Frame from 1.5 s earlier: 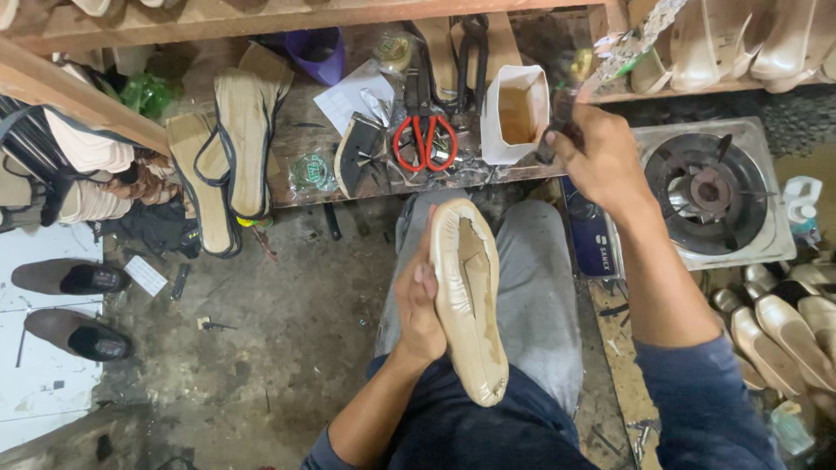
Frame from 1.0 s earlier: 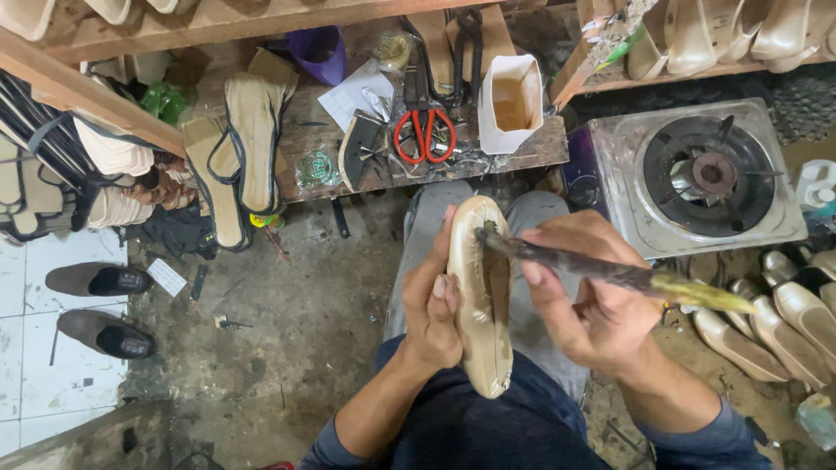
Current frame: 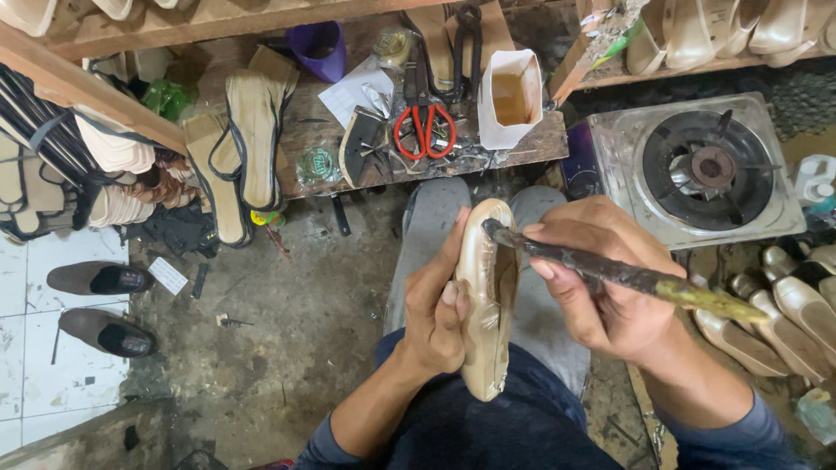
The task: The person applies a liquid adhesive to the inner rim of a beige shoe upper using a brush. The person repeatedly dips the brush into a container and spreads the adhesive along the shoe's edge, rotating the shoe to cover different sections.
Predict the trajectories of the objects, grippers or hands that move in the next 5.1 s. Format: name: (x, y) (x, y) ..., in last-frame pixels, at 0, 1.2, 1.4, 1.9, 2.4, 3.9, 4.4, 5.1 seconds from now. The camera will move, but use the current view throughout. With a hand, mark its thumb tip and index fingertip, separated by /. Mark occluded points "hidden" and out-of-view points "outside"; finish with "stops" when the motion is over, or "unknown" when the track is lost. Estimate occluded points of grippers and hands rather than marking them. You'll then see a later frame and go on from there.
beige shoe upper on a last: (487, 298) (481, 313) (484, 316) (481, 319) (481, 317) (477, 310) (475, 313) (465, 298)
dark glue brush with yellow handle end: (622, 273) (585, 323) (576, 324) (580, 330) (568, 356) (552, 195) (574, 319) (671, 352)
left hand: (454, 283)/(463, 212) (444, 268)/(464, 209) (443, 269)/(465, 208) (441, 265)/(466, 208) (437, 264)/(467, 203) (451, 267)/(468, 202) (441, 257)/(473, 206) (414, 267)/(470, 209)
right hand: (541, 255)/(548, 232) (532, 286)/(521, 240) (534, 292)/(519, 248) (530, 298)/(517, 256) (530, 308)/(512, 274) (527, 251)/(519, 234) (517, 288)/(518, 256) (584, 331)/(578, 304)

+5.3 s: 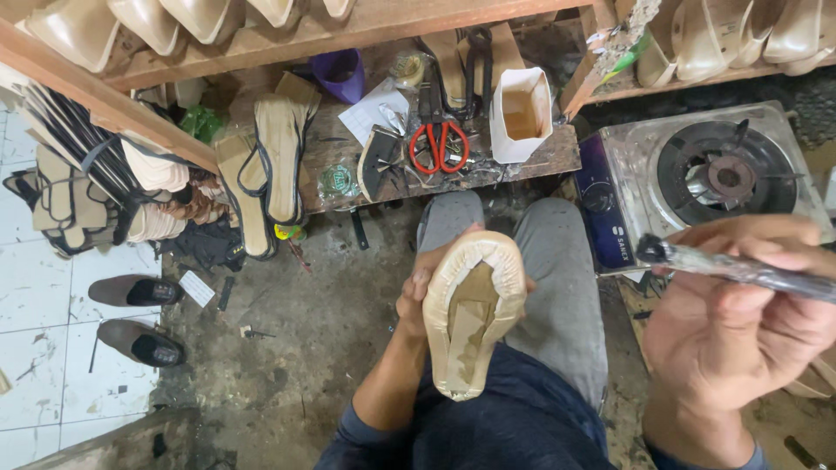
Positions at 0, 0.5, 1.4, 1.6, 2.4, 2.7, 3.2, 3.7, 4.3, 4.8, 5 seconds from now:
beige shoe upper on a last: (470, 311) (471, 310) (465, 246) (461, 250) (450, 261) (481, 228) (499, 222) (495, 225) (496, 230) (508, 245) (510, 255)
dark glue brush with yellow handle end: (758, 273) (732, 264) (634, 199) (613, 170) (553, 92) (674, 158) (643, 251) (649, 294) (651, 294) (657, 323) (658, 324)
left hand: (406, 284)/(491, 249) (406, 285)/(491, 242) (469, 287)/(442, 208) (468, 291)/(441, 215) (462, 305)/(419, 243) (506, 288)/(451, 234) (526, 294)/(476, 249) (520, 296)/(478, 252) (522, 299)/(485, 250) (523, 309)/(481, 244) (526, 314)/(484, 242)
right hand: (712, 296)/(724, 271) (683, 264)/(679, 233) (602, 216)/(590, 196) (589, 185)/(582, 171) (542, 113)/(559, 104) (583, 191)/(586, 178) (562, 259)/(570, 237) (552, 288)/(558, 265) (550, 284)/(556, 260) (553, 291)/(558, 271) (550, 296)/(555, 272)

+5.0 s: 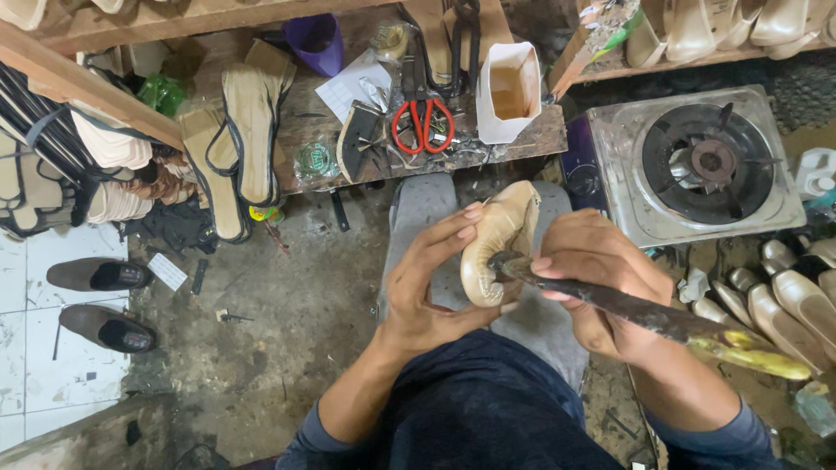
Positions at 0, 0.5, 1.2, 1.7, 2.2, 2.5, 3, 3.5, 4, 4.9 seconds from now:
beige shoe upper on a last: (498, 243) (498, 251) (502, 267) (506, 276) (496, 279) (481, 288) (486, 289) (459, 261) (483, 273) (474, 294)
dark glue brush with yellow handle end: (648, 316) (632, 331) (647, 301) (646, 299) (686, 226) (671, 288) (662, 270) (698, 177) (592, 266) (577, 314)
left hand: (512, 302)/(471, 229) (507, 304)/(474, 222) (510, 314)/(480, 219) (507, 316)/(484, 217) (464, 284)/(458, 195) (433, 269)/(465, 203) (456, 275)/(478, 211) (396, 203)/(475, 194) (447, 226)/(467, 172) (453, 216)/(483, 181)
right hand: (538, 286)/(545, 262) (523, 294)/(532, 273) (546, 272)/(550, 252) (545, 276)/(548, 253) (588, 262)/(585, 235) (564, 268)/(580, 241) (549, 251)/(562, 233) (612, 231)/(605, 213) (527, 237)/(539, 217) (526, 292)/(514, 250)

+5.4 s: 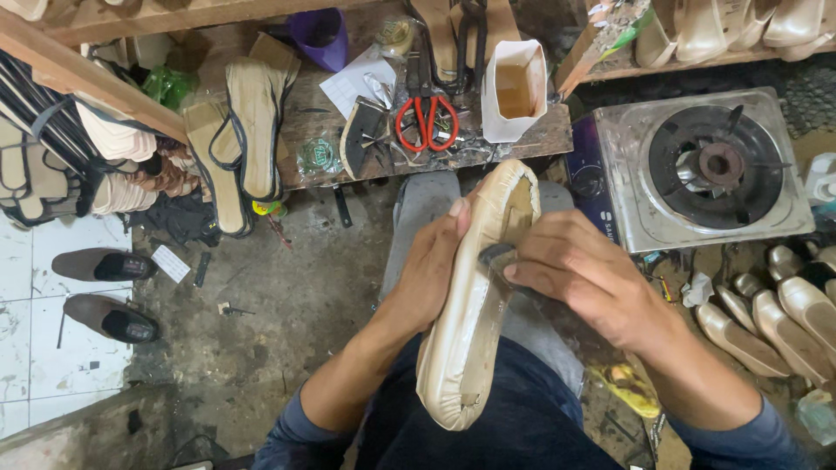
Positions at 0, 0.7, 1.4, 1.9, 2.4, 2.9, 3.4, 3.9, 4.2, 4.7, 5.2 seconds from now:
beige shoe upper on a last: (475, 295) (476, 292) (477, 290) (478, 280) (437, 238) (476, 235) (485, 251) (485, 254) (480, 250) (479, 244) (474, 233)
dark glue brush with yellow handle end: (571, 329) (567, 355) (598, 235) (559, 63) (542, 64) (592, 209) (623, 217) (614, 232) (593, 270) (598, 309) (582, 374)
left hand: (456, 208)/(495, 218) (459, 202)/(498, 228) (456, 209)/(493, 184) (433, 258)/(478, 212) (385, 239)/(446, 222) (438, 234)/(465, 192) (451, 252)/(468, 203) (454, 258)/(468, 206) (446, 252)/(462, 204) (444, 247)/(456, 200) (444, 235)/(455, 190)
right hand: (533, 297)/(518, 258) (536, 322)/(513, 282) (528, 229)/(542, 219) (541, 88)/(554, 82) (537, 92)/(556, 88) (523, 221)/(537, 195) (537, 236)/(543, 211) (527, 238)/(534, 210) (526, 267)/(524, 244) (526, 297)/(517, 285) (502, 339)/(509, 311)

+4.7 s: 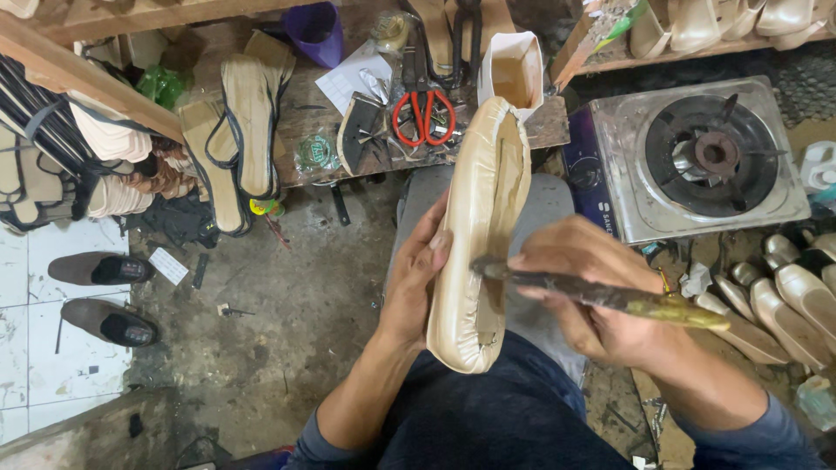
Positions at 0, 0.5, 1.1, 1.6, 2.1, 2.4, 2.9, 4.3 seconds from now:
beige shoe upper on a last: (479, 235) (473, 225) (477, 225) (476, 247) (459, 256) (448, 236) (453, 238) (492, 199)
dark glue brush with yellow handle end: (600, 294) (586, 359) (574, 353) (582, 190) (609, 82) (525, 75) (544, 60) (629, 217)
left hand: (445, 238)/(455, 193) (444, 226)/(453, 182) (445, 231)/(458, 184) (432, 248)/(477, 208) (426, 249)/(452, 228) (429, 275)/(420, 221) (442, 274)/(418, 226) (486, 255)/(465, 223)
right hand: (528, 285)/(519, 273) (505, 327)/(511, 299) (519, 333)/(516, 312) (523, 219)/(524, 206) (564, 108)/(568, 102) (519, 94)/(533, 88) (541, 92)/(556, 81) (541, 247)/(545, 224)

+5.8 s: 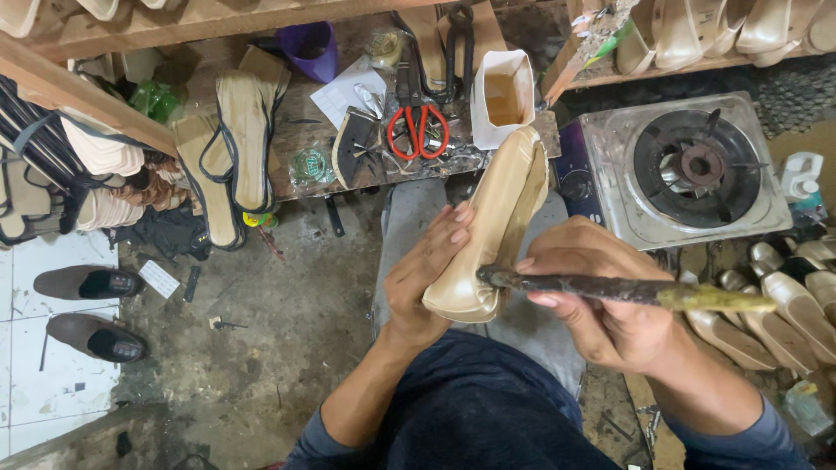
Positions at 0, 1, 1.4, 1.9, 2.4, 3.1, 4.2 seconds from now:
beige shoe upper on a last: (491, 228) (503, 257) (499, 268) (496, 277) (496, 281) (497, 284) (493, 273)
dark glue brush with yellow handle end: (624, 290) (631, 330) (653, 338) (635, 335) (626, 350) (632, 357) (573, 261)
left hand: (487, 273)/(466, 230) (491, 290)/(482, 233) (494, 299)/(490, 236) (480, 299)/(494, 243) (491, 310)/(495, 243) (499, 326)/(494, 243) (461, 283)/(454, 240)
right hand: (532, 295)/(540, 272) (531, 317)/(529, 281) (543, 302)/(538, 273) (541, 301)/(543, 275) (545, 323)/(539, 275) (551, 321)/(546, 274) (543, 263)/(531, 241)

